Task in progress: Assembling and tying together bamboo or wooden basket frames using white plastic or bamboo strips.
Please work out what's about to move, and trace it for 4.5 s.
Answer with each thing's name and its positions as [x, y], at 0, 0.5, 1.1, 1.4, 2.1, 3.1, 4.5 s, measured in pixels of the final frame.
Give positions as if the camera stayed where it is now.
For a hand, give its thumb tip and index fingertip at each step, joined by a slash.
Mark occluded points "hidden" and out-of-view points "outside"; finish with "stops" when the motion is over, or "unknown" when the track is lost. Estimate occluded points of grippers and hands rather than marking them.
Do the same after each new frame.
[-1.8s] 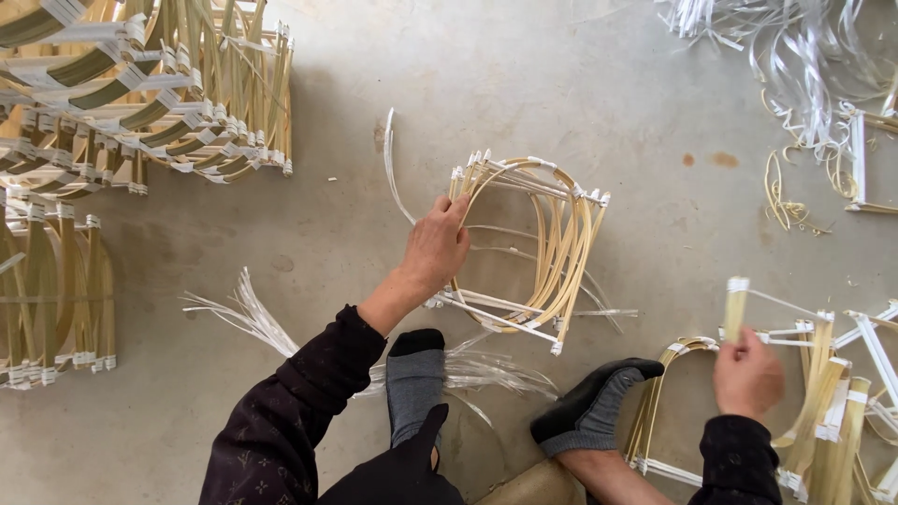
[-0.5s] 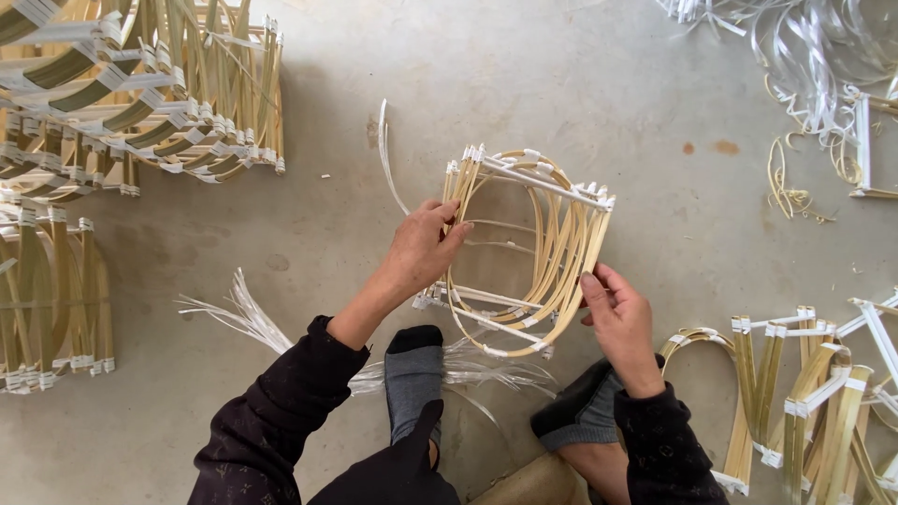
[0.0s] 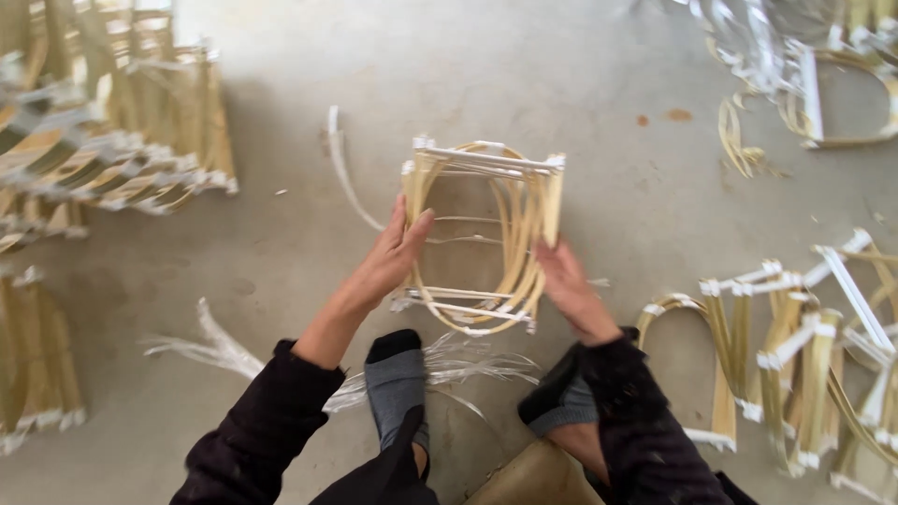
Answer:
stack of U-shaped bamboo frames: [477, 238] [484, 232] [484, 232] [484, 232] [484, 232] [484, 232] [495, 223]
U-shaped bamboo frame with white crossbar: hidden [787, 340] [815, 222] [694, 187] [496, 225] [482, 228] hidden
U-shaped bamboo frame with white crossbar: hidden hidden [670, 208] [599, 229] [643, 216] [742, 143] [494, 221]
left hand: [432, 220]/[408, 189] [405, 227]/[386, 208] [609, 385]/[620, 274] [559, 340]/[569, 270] [399, 235]/[413, 253] [411, 239]/[399, 208] [437, 221]/[403, 175]
right hand: [540, 244]/[540, 226] [726, 297]/[792, 284] [720, 335]/[732, 324] [663, 328]/[669, 300] [590, 283]/[559, 275] [792, 246]/[784, 241] [572, 242]/[561, 206]

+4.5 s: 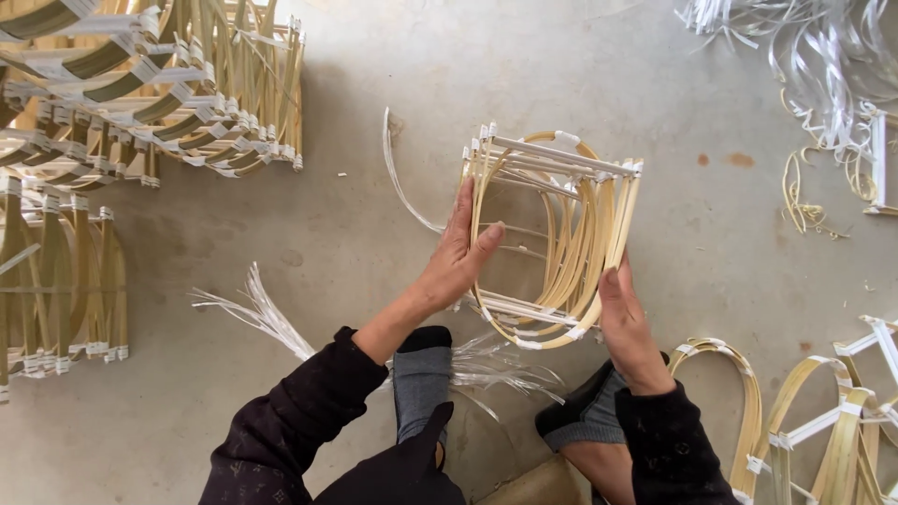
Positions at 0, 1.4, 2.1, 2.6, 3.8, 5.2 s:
stack of U-shaped bamboo frames: [547, 238] [524, 256] stops
U-shaped bamboo frame with white crossbar: [551, 236] [532, 255] hidden hidden hidden hidden
thin white tying strip: [505, 248] [445, 247] [446, 234] [454, 224] [428, 236] [481, 240]
left hand: [494, 226]/[466, 177] [427, 245]/[429, 242] [429, 247]/[436, 236] [424, 240]/[427, 238] [378, 226]/[388, 222] [471, 236]/[479, 231]
right hand: [625, 270]/[614, 234] [615, 181]/[602, 170] [481, 236]/[493, 225] [504, 252]/[501, 238] [528, 255]/[493, 235] [491, 252]/[486, 233]

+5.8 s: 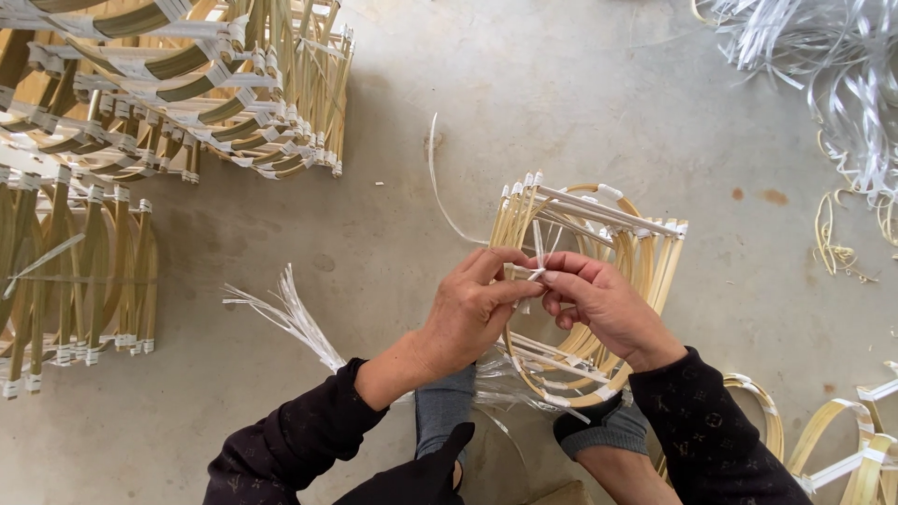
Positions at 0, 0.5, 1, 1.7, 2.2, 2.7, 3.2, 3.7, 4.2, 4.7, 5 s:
thin white tying strip: [536, 275] [513, 259] [505, 256] [511, 235] [512, 242] [512, 237] [512, 243] [507, 243] [508, 248] [525, 219] [522, 215]
left hand: [517, 299]/[539, 286] [476, 242]/[491, 251] [481, 206]/[481, 231] [528, 232]/[528, 249] [526, 258]/[525, 232] [516, 243]/[512, 244] [516, 255]/[516, 249] [515, 249]/[514, 242] [515, 252]/[505, 247] [563, 279]/[563, 228] [632, 308]/[643, 278]
right hand: [548, 270]/[533, 273] [573, 238]/[555, 242] [575, 226]/[564, 248] [535, 265]/[531, 252] [545, 251]/[541, 249] [543, 249]/[539, 246] [537, 246]/[536, 240] [529, 253]/[519, 250] [535, 252]/[525, 244] [626, 231]/[627, 213] [717, 276]/[714, 265]

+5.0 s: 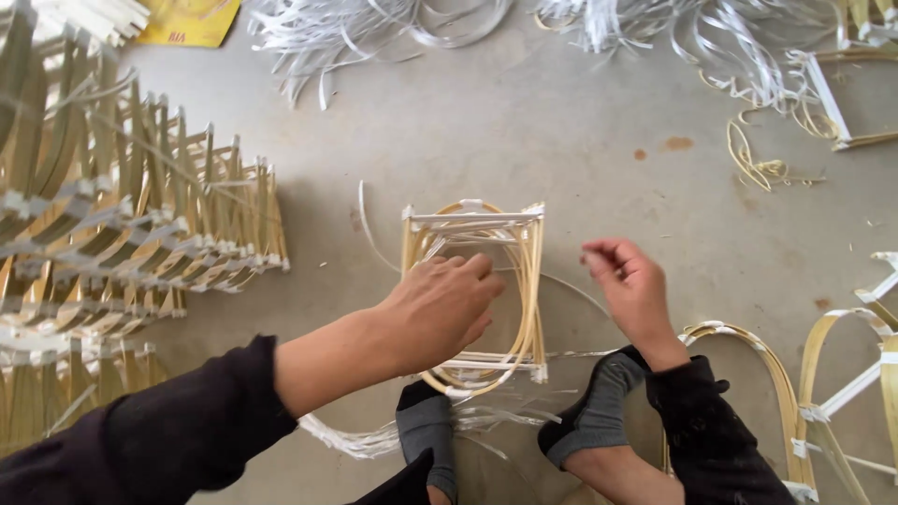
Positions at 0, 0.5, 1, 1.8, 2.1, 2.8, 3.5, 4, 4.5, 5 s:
thin white tying strip: [547, 276] [562, 287] [593, 311] [562, 289] [575, 293] [563, 298] [569, 286] [553, 274] [546, 292] [561, 267]
left hand: [486, 319]/[490, 289] [483, 285]/[495, 262] [461, 287]/[469, 272] [502, 299]/[486, 303] [572, 315]/[578, 288] [560, 297]/[559, 305] [567, 324]/[564, 322] [533, 269]/[550, 291] [541, 266]/[515, 302] [550, 249]/[526, 285]
right hand: [587, 259]/[585, 250] [595, 309]/[601, 306] [719, 341]/[718, 344] [631, 294]/[624, 286] [600, 308]/[595, 295] [588, 300]/[572, 280] [573, 283]/[564, 293] [593, 254]/[577, 258] [569, 250]/[576, 258] [599, 238]/[599, 250]

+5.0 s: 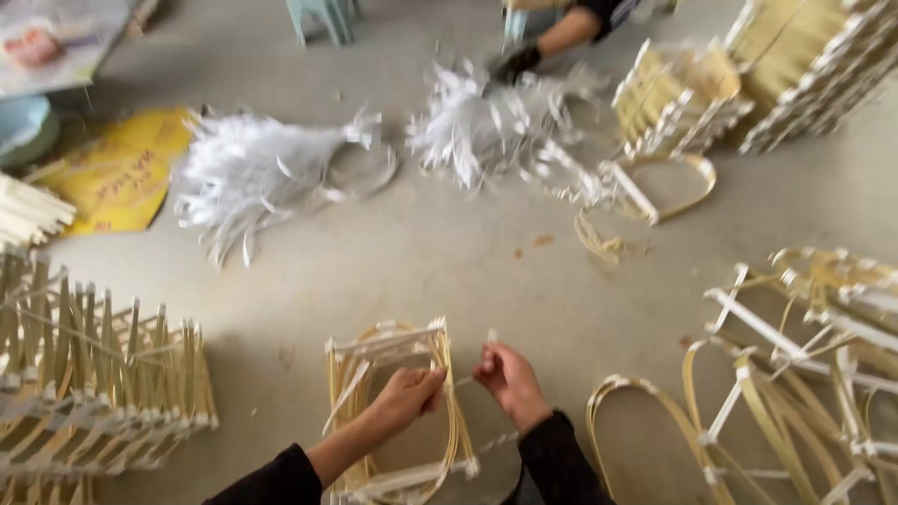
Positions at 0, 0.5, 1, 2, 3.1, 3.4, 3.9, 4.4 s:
left hand: [443, 367]/[430, 404] [482, 368]/[467, 393] [471, 403]/[467, 371] [455, 394]/[450, 392] [456, 393]/[451, 392] [457, 395]/[456, 390] [463, 397]/[455, 395] [459, 445]/[443, 413]
right hand: [492, 348]/[493, 358] [491, 383]/[480, 377] [472, 389]/[465, 391] [474, 397]/[476, 396] [467, 402]/[463, 394] [478, 386]/[467, 390] [483, 376]/[475, 387] [505, 360]/[510, 347]

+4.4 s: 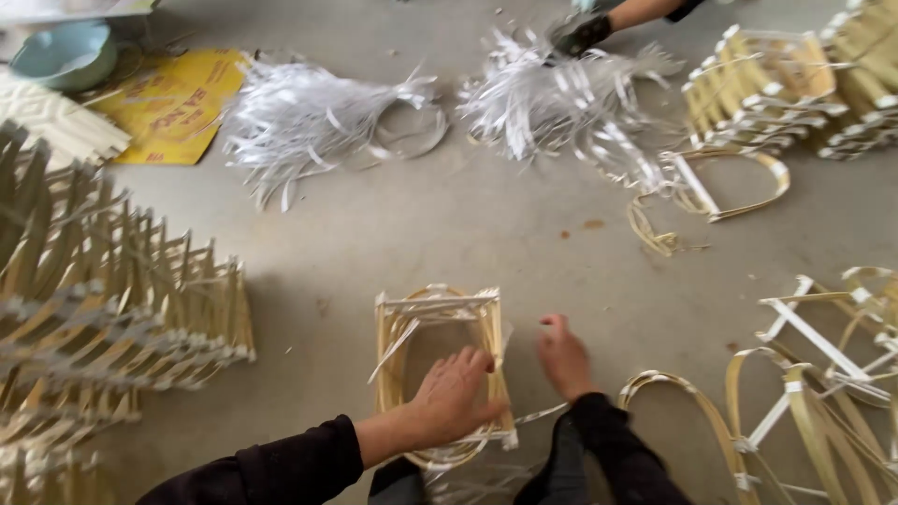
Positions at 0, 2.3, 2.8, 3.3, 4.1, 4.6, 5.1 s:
stack of U-shaped bamboo frames: [442, 375] [125, 489] [138, 484] [138, 499] stops
white plastic strip: hidden hidden hidden hidden [449, 416] [477, 412] [508, 382]
left hand: [495, 409]/[481, 376] outside outside outside/[324, 475] outside [474, 439]/[465, 428] [479, 413]/[484, 414]

